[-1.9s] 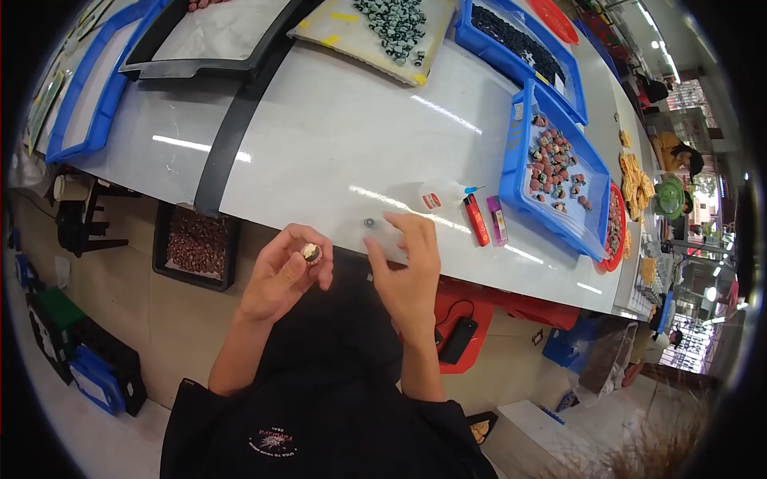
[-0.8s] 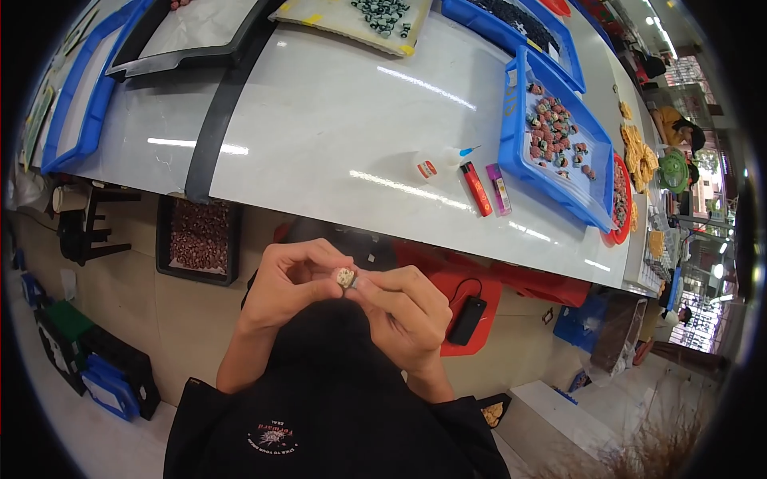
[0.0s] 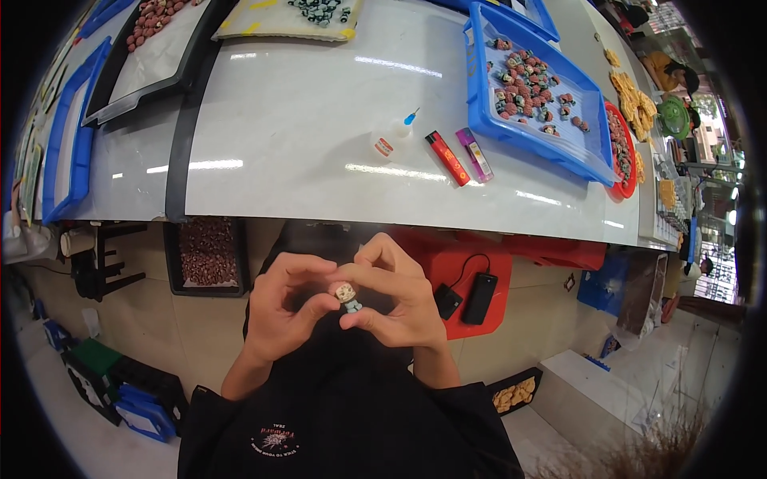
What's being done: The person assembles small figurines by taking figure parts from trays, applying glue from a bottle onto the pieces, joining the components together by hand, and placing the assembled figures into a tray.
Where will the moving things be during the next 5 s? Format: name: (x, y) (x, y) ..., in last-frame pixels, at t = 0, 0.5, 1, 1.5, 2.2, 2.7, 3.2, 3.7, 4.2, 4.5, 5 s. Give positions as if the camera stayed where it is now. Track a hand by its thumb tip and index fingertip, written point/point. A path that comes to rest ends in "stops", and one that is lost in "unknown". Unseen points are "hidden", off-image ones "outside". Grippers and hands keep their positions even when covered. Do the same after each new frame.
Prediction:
figurine head with pink cap: (343, 291) hidden hidden hidden hidden hidden outside hidden hidden hidden hidden
small blue-green figurine body: hidden hidden hidden hidden hidden hidden hidden hidden hidden (317, 143) (328, 161)
left hand: (334, 308)/(328, 267) (274, 249)/(287, 253) (301, 225)/(313, 233) (239, 201)/(253, 214) (151, 39)/(158, 28) (157, 25)/(146, 31) outside (289, 11)/(286, 0) (274, 13)/(268, 7) (313, 149)/(317, 134) (316, 209)/(343, 178)
right hand: (335, 337)/(334, 278) (535, 121)/(546, 106) (594, 439)/(578, 427) unknown

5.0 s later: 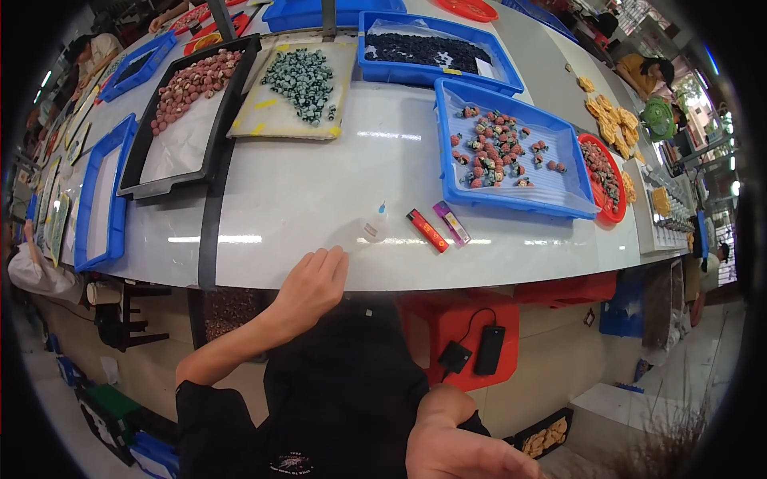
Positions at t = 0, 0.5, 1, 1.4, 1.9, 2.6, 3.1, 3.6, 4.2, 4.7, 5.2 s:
figurine head with pink cap: hidden hidden hidden hidden hidden (286, 293) (304, 298) (307, 305) (307, 315) (308, 312) (290, 294)
small blue-green figurine body: (328, 243) (338, 256) stops
glue bottle with blue nozzle: (373, 226) (373, 226) (373, 226) (373, 226) (373, 226) (373, 226) (368, 324) (359, 336) (372, 342) (370, 342) (383, 244)
left hand: (323, 282)/(342, 256) (323, 269)/(331, 234) (336, 266)/(333, 254) (306, 269)/(313, 248) (284, 291)/(289, 279) (289, 304)/(294, 282) (301, 309)/(307, 283) (298, 310)/(308, 293) (301, 315)/(320, 306) (301, 316)/(319, 302) (278, 294)/(301, 283)

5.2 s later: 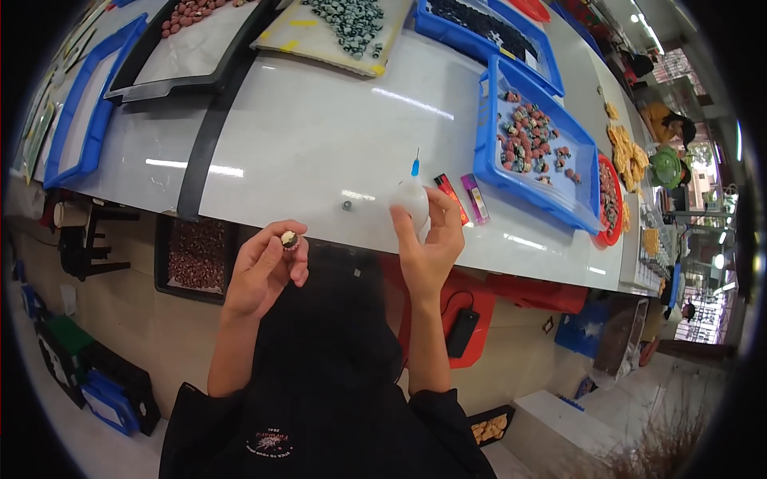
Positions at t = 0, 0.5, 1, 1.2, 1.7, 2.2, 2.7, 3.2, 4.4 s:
figurine head with pink cap: (289, 239) (293, 237) (299, 251) (305, 258) (326, 285) (336, 287) (335, 301) (372, 283) hidden
small blue-green figurine body: (346, 205) (346, 205) (350, 213) (345, 245) (336, 284) (343, 299) (347, 310) (381, 295) hidden
left hand: (276, 238)/(304, 228) (278, 235)/(306, 228) (287, 249)/(313, 245) (291, 258)/(320, 251) (324, 294)/(338, 272) (336, 296)/(350, 269) (326, 311)/(326, 258) (369, 290)/(379, 262) (315, 313)/(360, 283)
right hand: (397, 211)/(423, 192) (400, 199)/(438, 181) (355, 223)/(356, 209) (348, 255)/(350, 235) (344, 292)/(344, 282) (341, 304)/(351, 294) (333, 329)/(327, 280) (361, 306)/(361, 270) (369, 344)/(375, 332)

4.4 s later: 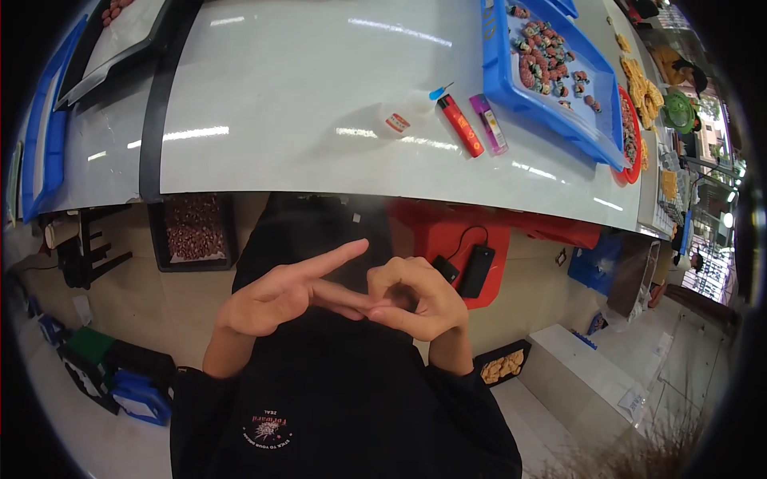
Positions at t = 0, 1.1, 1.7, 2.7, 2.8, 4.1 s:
left hand: (296, 296)/(354, 241) (285, 319)/(356, 296) (281, 320)/(355, 300) (365, 404)/(336, 271) (368, 401)/(336, 272) (374, 358)/(348, 271)
right hand: (373, 314)/(378, 299) (374, 331)/(378, 320) (369, 336)/(375, 327) (362, 311)/(364, 299) (363, 310)/(364, 298) (363, 288)/(364, 282)

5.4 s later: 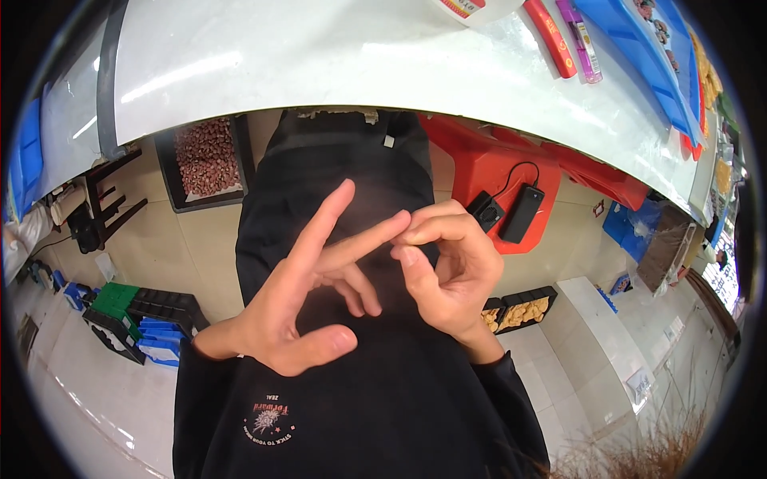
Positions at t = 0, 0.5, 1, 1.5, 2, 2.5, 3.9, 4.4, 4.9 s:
left hand: (355, 336)/(337, 176) (324, 314)/(364, 198) (335, 304)/(371, 214) (327, 308)/(369, 230) (320, 308)/(370, 235) (315, 316)/(362, 231) (389, 333)/(363, 227) (397, 334)/(360, 224) (332, 301)/(347, 174)
right hand: (400, 250)/(407, 234) (393, 278)/(396, 265) (393, 271)/(400, 266) (384, 282)/(391, 277) (385, 286)/(389, 277) (382, 280)/(389, 273) (387, 256)/(386, 249) (393, 252)/(388, 246) (393, 242)/(409, 239)

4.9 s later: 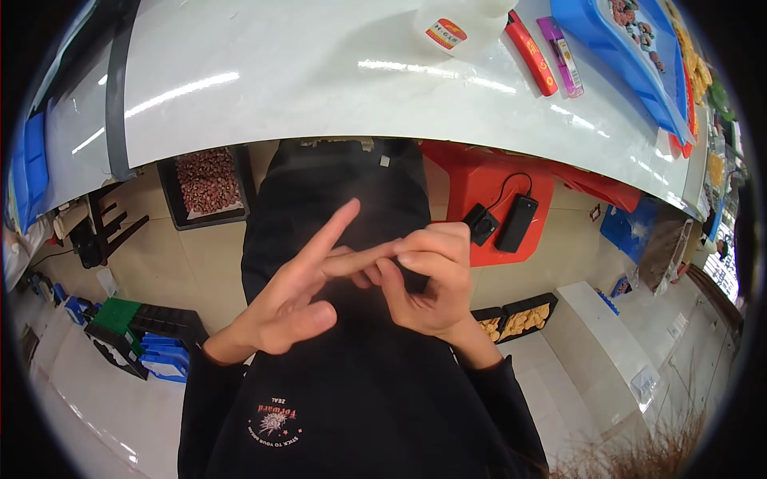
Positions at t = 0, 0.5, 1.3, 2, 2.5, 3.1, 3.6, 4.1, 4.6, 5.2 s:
left hand: (335, 313)/(344, 196) (301, 275)/(369, 238) (326, 251)/(367, 275) (328, 240)/(365, 277) (328, 240)/(364, 278) (329, 240)/(364, 277) (329, 243)/(366, 277) (329, 244)/(366, 276) (332, 244)/(368, 273) (337, 255)/(372, 276)
right hand: (389, 258)/(403, 255) (386, 298)/(385, 284) (371, 300)/(371, 295) (371, 301)/(369, 292) (372, 300)/(369, 293) (372, 300)/(365, 289) (370, 307)/(363, 298) stops

